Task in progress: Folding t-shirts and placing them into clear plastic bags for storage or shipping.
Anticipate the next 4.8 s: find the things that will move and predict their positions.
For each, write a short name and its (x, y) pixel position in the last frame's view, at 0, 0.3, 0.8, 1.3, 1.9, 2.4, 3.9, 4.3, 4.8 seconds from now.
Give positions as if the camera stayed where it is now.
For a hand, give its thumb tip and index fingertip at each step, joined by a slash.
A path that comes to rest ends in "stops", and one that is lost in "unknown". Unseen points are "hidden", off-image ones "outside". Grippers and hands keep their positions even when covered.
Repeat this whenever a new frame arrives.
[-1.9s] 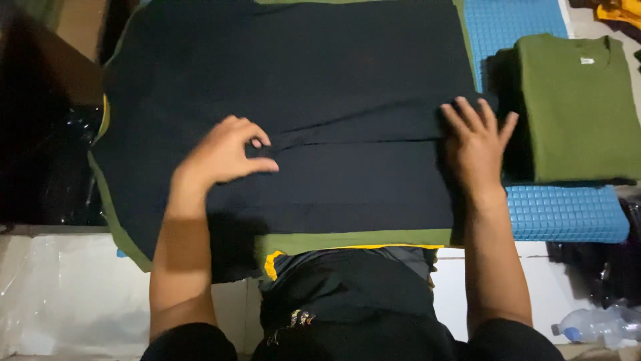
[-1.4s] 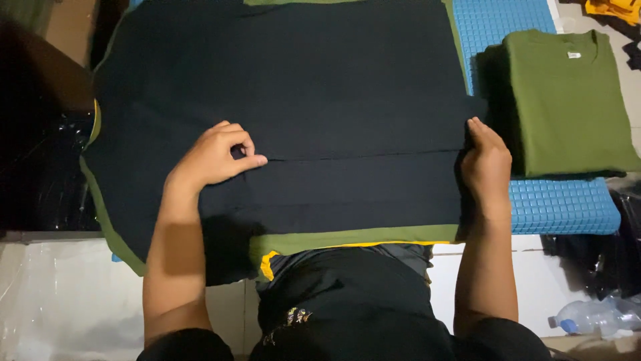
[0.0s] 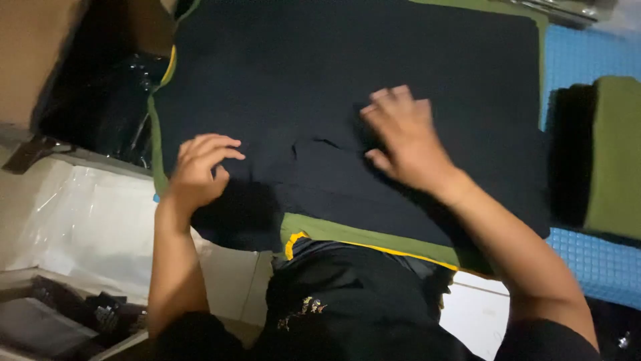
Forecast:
black t-shirt: (366, 170) (363, 171) (366, 152) (364, 149) (372, 144) (372, 149) (377, 139) (334, 139) (335, 142)
left hand: (222, 170)/(240, 158) (231, 166)/(238, 160) (220, 86)/(209, 76) (225, 121)/(214, 101) (309, 139)/(310, 103) (405, 142)/(425, 127) (405, 167)/(424, 148) (368, 132)/(361, 115) (348, 132)/(340, 108)
right hand: (371, 151)/(369, 108) (294, 166)/(293, 161) (311, 107)/(321, 77) (317, 126)/(316, 88) (373, 133)/(382, 100) (507, 152)/(539, 132) (511, 150)/(512, 125) (390, 137)/(387, 119) (439, 125)/(456, 107)

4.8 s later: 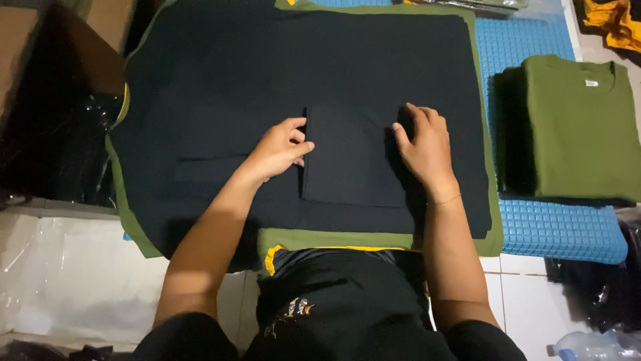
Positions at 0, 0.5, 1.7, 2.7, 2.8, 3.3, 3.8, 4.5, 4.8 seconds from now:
black t-shirt: (301, 155) (304, 149) (360, 148) (301, 149) (297, 146) (291, 148) (333, 79) (351, 119) (353, 120)
left hand: (310, 144)/(301, 122) (355, 149)/(347, 116) (399, 207)/(392, 164) (256, 135)/(251, 131) (244, 134)/(240, 130) (241, 143)/(225, 121) (291, 102)/(338, 88) (310, 165)/(296, 153) (309, 148)/(302, 147)
right hand: (395, 126)/(408, 107) (363, 138)/(379, 108) (492, 133)/(493, 127) (355, 127)/(352, 98) (370, 119)/(373, 97) (330, 146)/(354, 143) (378, 128)/(374, 92) (394, 171)/(408, 150) (393, 173)/(405, 147)

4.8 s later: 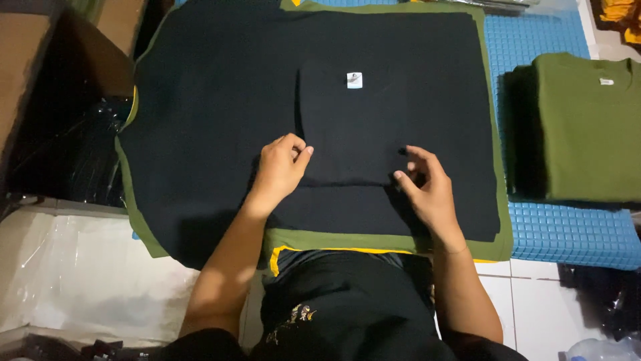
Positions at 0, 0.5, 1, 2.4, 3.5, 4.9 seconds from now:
black t-shirt: (354, 124) (352, 126) (352, 126) (359, 129) (622, 116) (612, 114)
left hand: (310, 153)/(303, 152) (300, 146)/(298, 137) (305, 180)/(293, 154) (307, 120)/(300, 125) (568, 115)/(550, 86) (397, 234)/(417, 191)
right hand: (395, 177)/(407, 150) (401, 171)/(411, 144) (401, 181)/(415, 155) (395, 133)/(399, 129) outside (550, 128)/(584, 107)

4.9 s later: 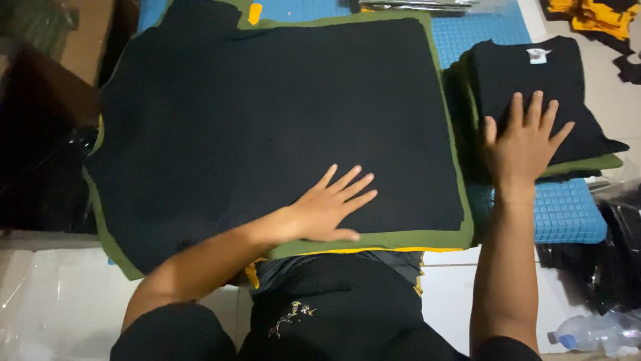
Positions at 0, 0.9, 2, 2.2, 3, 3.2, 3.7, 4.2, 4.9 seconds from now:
black t-shirt: (536, 100) (492, 107) stops
black t-shirt with hem patch: (280, 135) (258, 140) (262, 141) (268, 140) (262, 148) (271, 131) (273, 105) (262, 107) (267, 104)
left hand: (357, 235)/(372, 191) (276, 232)/(272, 234) (258, 226)/(257, 231) (267, 222)/(258, 218) (87, 270)/(87, 250) (66, 208)/(66, 189) (74, 89)/(79, 99) (88, 163)/(76, 170) (81, 171)/(78, 179)
right hand: (491, 118)/(518, 96) (303, 231)/(302, 223) (297, 233)/(301, 219) (336, 210)/(331, 202) (452, 175)/(449, 158) (457, 145)/(454, 125) (430, 77)/(434, 69) (426, 128)/(437, 103) (439, 136)/(449, 111)

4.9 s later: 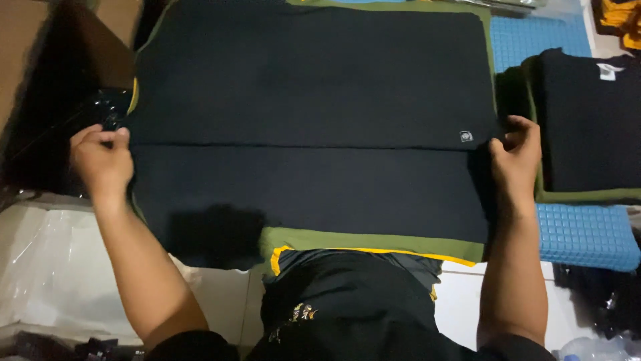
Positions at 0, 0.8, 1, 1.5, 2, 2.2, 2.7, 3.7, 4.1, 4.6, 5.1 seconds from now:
left hand: (123, 134)/(119, 141) (301, 112)/(297, 78) (347, 129)/(342, 94) (297, 133)/(286, 97) (240, 122)/(216, 91) (268, 130)/(254, 97) (215, 125)/(185, 98) (189, 59)/(178, 45) (151, 92)/(165, 83) (175, 74)/(173, 82) (214, 91)/(212, 74)
right hand: (496, 144)/(512, 120) (379, 108)/(391, 69) (355, 121)/(367, 83) (422, 110)/(452, 79) (344, 125)/(358, 85) (306, 133)/(319, 94) (403, 126)/(428, 90) (264, 65)/(263, 57) (269, 105)/(247, 86) (270, 89)/(262, 80) (248, 120)/(238, 85)

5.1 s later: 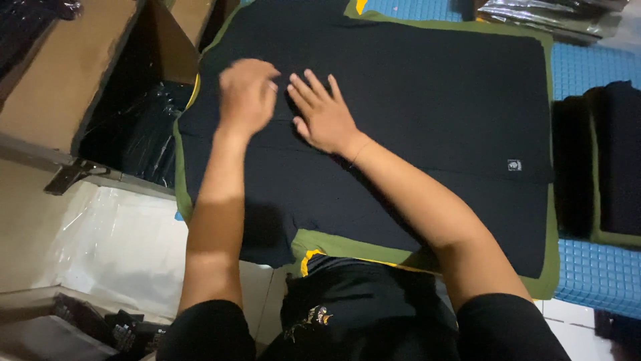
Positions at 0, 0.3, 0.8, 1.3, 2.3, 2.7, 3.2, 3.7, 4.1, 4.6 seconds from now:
black t-shirt with hem patch: (366, 100) (369, 100) (368, 99) (370, 102) (375, 119) (366, 140) (365, 135) (351, 137) (356, 139) (357, 152)
left hand: (271, 87)/(272, 71) (291, 110)/(281, 86) (251, 144)/(224, 101) (222, 138)/(240, 109) (206, 148)/(209, 122) (204, 201)/(210, 172) (296, 166)/(296, 131) (353, 90)/(352, 79) (335, 79)/(339, 74) (326, 138)/(330, 135)
right hand: (298, 119)/(295, 84) (318, 129)/(328, 93) (459, 138)/(485, 106) (505, 186)/(505, 147) (550, 209)/(542, 178) (543, 258)/(533, 231) (516, 208)/(526, 165) (483, 107)/(512, 94) (521, 112)/(546, 103) (533, 201)/(535, 191)

